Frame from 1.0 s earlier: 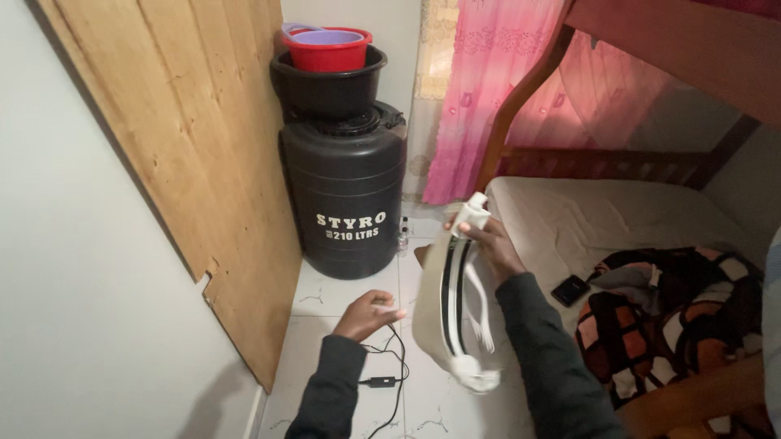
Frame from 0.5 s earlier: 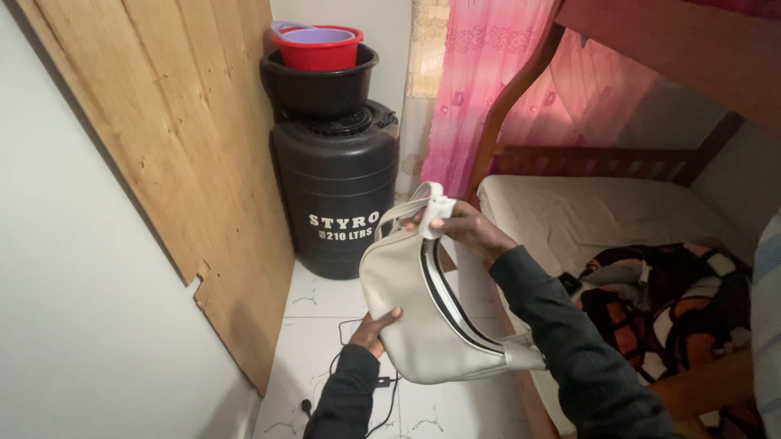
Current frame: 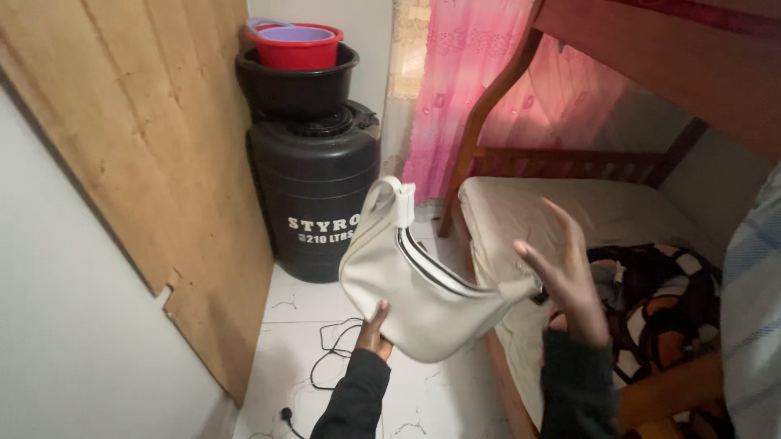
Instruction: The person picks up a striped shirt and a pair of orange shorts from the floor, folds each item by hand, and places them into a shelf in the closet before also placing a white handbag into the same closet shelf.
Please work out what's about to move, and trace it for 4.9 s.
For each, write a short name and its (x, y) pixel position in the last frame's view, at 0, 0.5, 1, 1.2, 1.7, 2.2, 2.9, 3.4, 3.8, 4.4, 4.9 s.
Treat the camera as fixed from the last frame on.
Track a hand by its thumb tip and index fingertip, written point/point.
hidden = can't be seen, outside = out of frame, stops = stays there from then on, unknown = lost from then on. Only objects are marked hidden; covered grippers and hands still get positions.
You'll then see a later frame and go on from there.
white handbag: (415, 299) (482, 220) (512, 239) (533, 249) (611, 356) outside hidden hidden hidden hidden hidden
left hand: (385, 305)/(386, 294) (446, 245)/(451, 238) (443, 241)/(442, 233) (462, 245)/(462, 233) (525, 310)/(534, 303) outside outside unknown
right hand: (516, 251)/(545, 207) (495, 269)/(506, 248) (549, 285)/(555, 266) (574, 306)/(580, 286) (637, 437)/(648, 421) outside unknown

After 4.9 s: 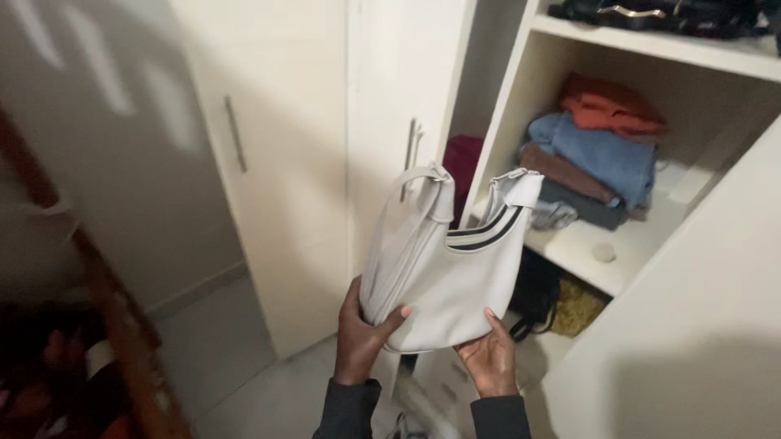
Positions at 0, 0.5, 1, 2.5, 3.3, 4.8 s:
white handbag: (444, 278) (510, 199) (513, 137) (519, 131) (525, 124) (508, 129)
left hand: (411, 307)/(382, 271) (469, 221)/(445, 189) (500, 163)/(475, 141) (511, 167)/(502, 151) (519, 184)/(509, 159) (490, 164)/(481, 160)
right hand: (488, 311)/(474, 297) (536, 248)/(527, 239) (540, 169)/(535, 166) (513, 144)/(533, 144) (510, 142)/(549, 132) (493, 164)/(521, 159)

